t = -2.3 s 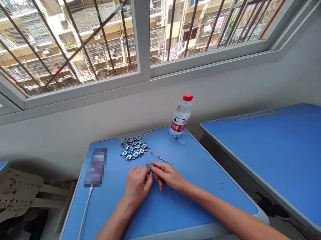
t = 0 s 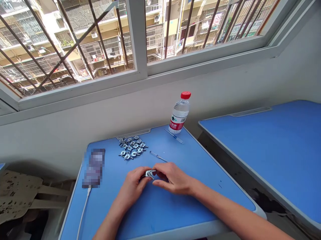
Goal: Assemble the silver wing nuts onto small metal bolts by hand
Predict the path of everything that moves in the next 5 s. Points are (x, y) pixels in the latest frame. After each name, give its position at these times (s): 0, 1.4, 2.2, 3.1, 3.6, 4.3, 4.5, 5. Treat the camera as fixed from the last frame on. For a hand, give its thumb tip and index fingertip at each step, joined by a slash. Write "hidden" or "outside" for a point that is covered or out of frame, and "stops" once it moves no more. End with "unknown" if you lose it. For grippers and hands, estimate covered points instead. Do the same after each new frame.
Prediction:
left hand: (150, 176)/(155, 172) (148, 175)/(153, 169) (154, 179)/(152, 166) (153, 179)/(153, 164) (158, 181)/(152, 178) (151, 182)/(155, 178) (152, 183)/(157, 181) (152, 182)/(158, 180)
right hand: (151, 179)/(158, 179) (154, 173)/(157, 179) (149, 168)/(158, 179) (152, 169)/(159, 178) (149, 174)/(158, 183) (152, 180)/(162, 183) (153, 177)/(164, 186) (153, 176)/(162, 187)

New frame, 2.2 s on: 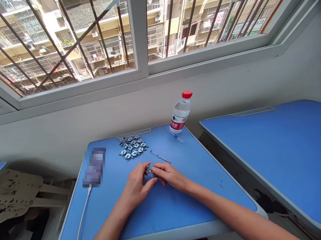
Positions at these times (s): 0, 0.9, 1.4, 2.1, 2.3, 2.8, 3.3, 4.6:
silver wing nut and bolt assembly: (149, 171) (151, 173) (150, 177) (151, 176) (152, 178) (152, 178) (150, 171) (151, 171)
left hand: (154, 178)/(152, 165) (153, 178)/(153, 164) (158, 180)/(152, 177) (151, 181)/(155, 178) (152, 183)/(158, 180) (153, 182)/(159, 179) (148, 176)/(153, 170) (149, 172)/(147, 168)
right hand: (150, 167)/(158, 178) (152, 168)/(160, 178) (149, 173)/(159, 182) (152, 179)/(163, 183) (154, 177)/(164, 185) (154, 175)/(162, 186) (155, 171)/(152, 172) (157, 174)/(153, 172)

